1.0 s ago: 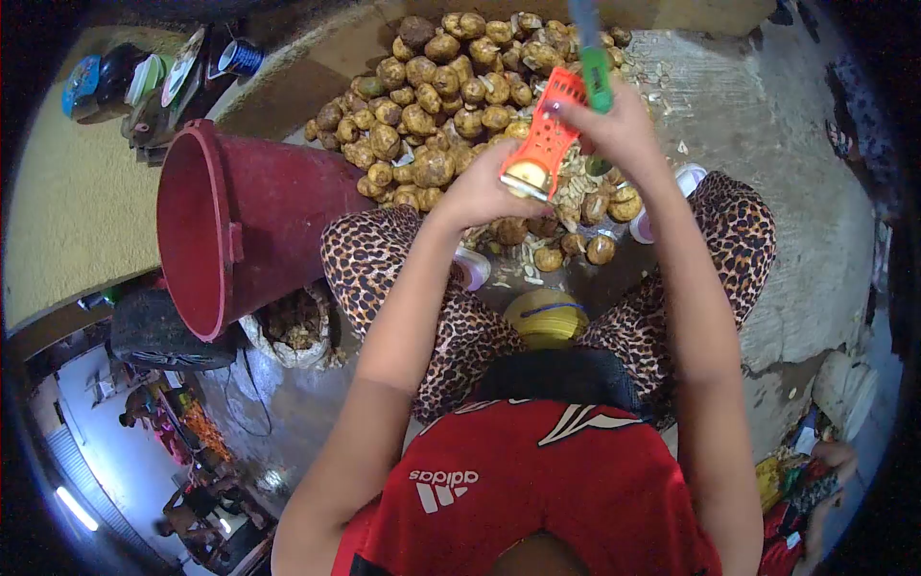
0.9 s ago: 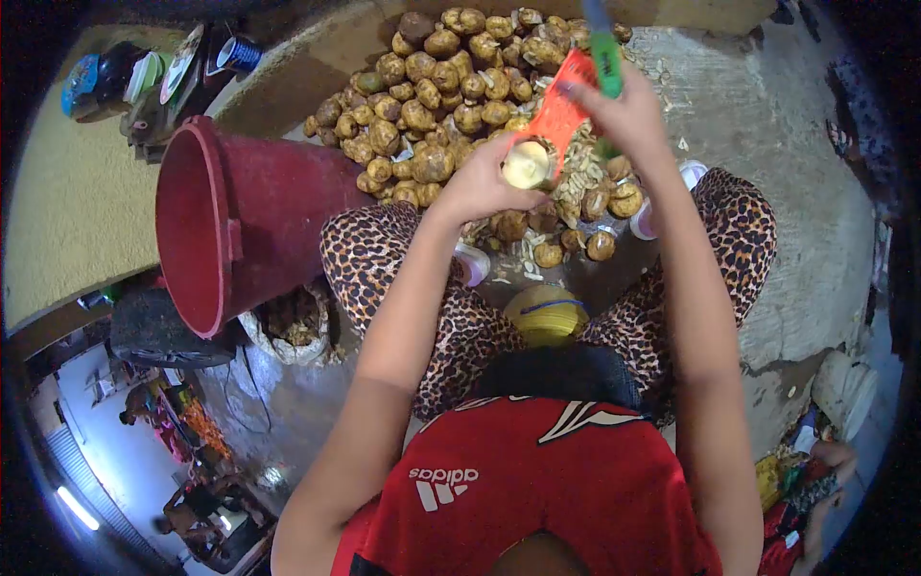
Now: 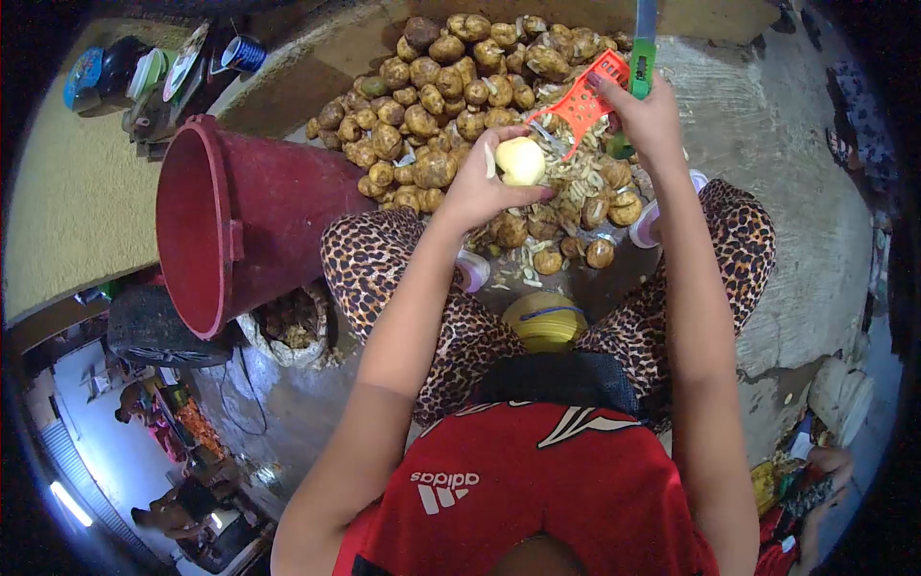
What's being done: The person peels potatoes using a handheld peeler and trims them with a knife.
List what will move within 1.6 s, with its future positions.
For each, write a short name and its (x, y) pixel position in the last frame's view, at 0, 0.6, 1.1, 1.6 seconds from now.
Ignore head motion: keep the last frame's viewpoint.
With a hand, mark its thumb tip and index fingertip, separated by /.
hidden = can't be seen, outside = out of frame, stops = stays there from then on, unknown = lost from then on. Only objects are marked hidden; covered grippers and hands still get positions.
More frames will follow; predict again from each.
orange handheld peeler: (581, 104) (564, 119) (614, 90) (609, 103)
green-handled knife: (643, 52) (609, 55) (650, 58) (647, 56)
peeled potato: (520, 161) (523, 172) (501, 195) (480, 178)
left hand: (549, 193)/(526, 139) (532, 201)/(528, 153) (498, 225)/(495, 159) (481, 142)/(492, 145)
right hand: (596, 79)/(608, 82) (573, 94)/(591, 94) (629, 69)/(648, 59) (623, 82)/(639, 61)

